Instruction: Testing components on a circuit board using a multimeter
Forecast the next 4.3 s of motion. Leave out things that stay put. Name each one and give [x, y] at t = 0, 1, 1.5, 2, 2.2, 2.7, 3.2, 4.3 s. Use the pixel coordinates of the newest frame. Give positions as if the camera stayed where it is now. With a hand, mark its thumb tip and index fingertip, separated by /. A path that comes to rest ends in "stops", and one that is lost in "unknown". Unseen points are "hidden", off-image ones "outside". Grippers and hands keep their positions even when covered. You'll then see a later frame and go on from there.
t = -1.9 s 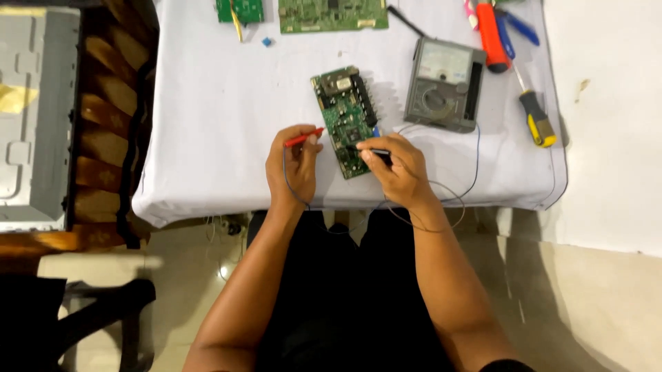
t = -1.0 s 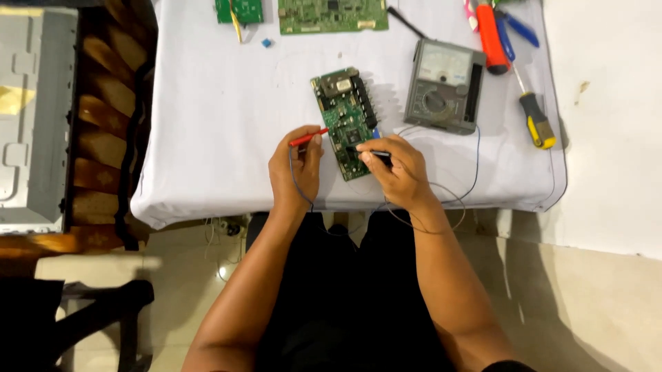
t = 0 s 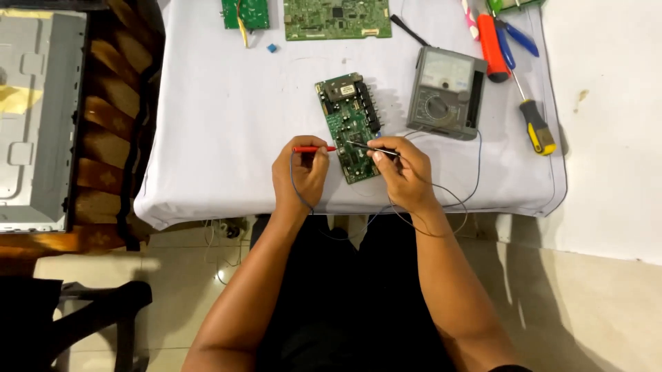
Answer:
black multimeter probe: [378, 150] [373, 152] [376, 150] [372, 144] [370, 144] [367, 148] [367, 148] [399, 147]
right hand: [375, 152]/[370, 146] [373, 153]/[367, 148] [372, 152]/[365, 146] [372, 149]/[366, 141] [369, 149]/[363, 140] [366, 148]/[358, 139] [366, 150]/[358, 142] [388, 146]/[387, 143]

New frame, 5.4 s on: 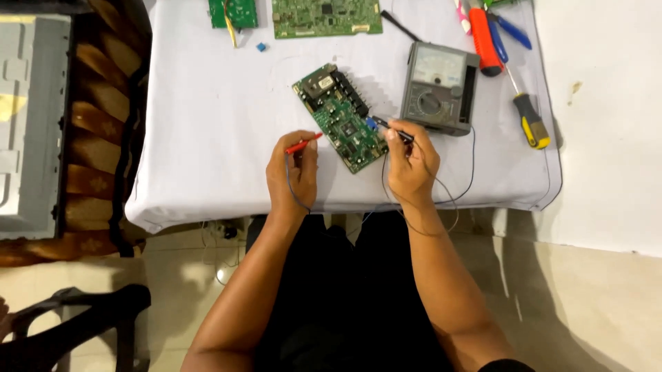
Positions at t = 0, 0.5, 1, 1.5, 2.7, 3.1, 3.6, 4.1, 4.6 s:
green circuit board with black jacks and metal tuner: [340, 118] [341, 119] [334, 124] [334, 122] [334, 99] [333, 102] [332, 106] [332, 112] [332, 116]
red multimeter probe: [303, 144] [309, 143] [308, 146] [287, 148] [305, 148] [303, 147] [306, 144] [304, 145] [321, 154]
black multimeter probe: [392, 129] [398, 128] [400, 126] [414, 129] [378, 131] [374, 132] [385, 129] [375, 133] [374, 146]
left hand: [311, 142]/[312, 136] [319, 142]/[321, 136] [316, 144]/[316, 140] [297, 137]/[300, 127] [317, 140]/[320, 131] [316, 140]/[317, 134] [317, 142]/[317, 133] [315, 141]/[315, 135] [331, 150]/[333, 144]
right hand: [393, 131]/[392, 125] [396, 130]/[396, 123] [401, 129]/[399, 120] [413, 135]/[414, 123] [376, 134]/[371, 123] [373, 135]/[365, 129] [390, 128]/[379, 125] [378, 134]/[368, 130] [365, 142]/[361, 136]

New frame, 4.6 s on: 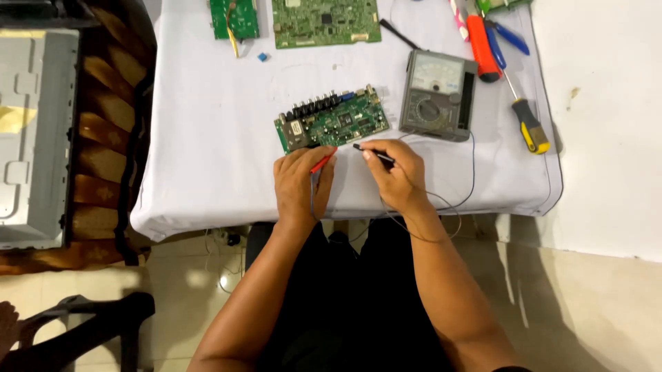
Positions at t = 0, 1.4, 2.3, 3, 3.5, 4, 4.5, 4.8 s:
right hand: [365, 149]/[361, 144] [372, 147]/[368, 141] [361, 153]/[358, 148] [359, 154]/[356, 151] [361, 156]/[359, 152] [359, 158]/[356, 153] stops

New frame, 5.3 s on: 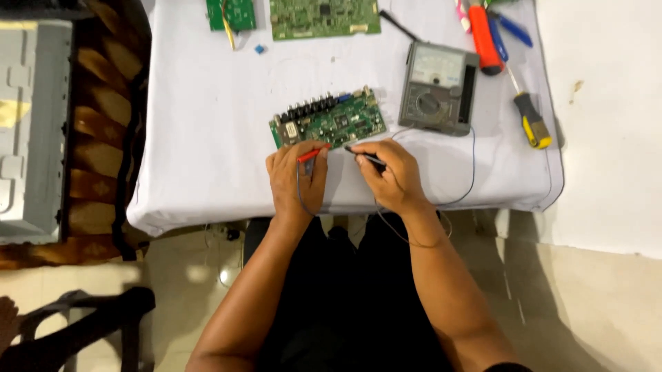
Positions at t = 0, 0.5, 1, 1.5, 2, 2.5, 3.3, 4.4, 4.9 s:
black multimeter probe: [366, 156] [366, 154] [365, 156] [361, 156] [369, 152] [380, 148] [378, 149] [372, 151] [367, 153]
right hand: [359, 155]/[354, 148] [357, 154]/[352, 147] [358, 155]/[353, 148] [353, 155]/[348, 149] [360, 150]/[358, 144] [374, 148]/[370, 143] [370, 147]/[364, 142] [368, 150]/[361, 146] [361, 152]/[355, 147]

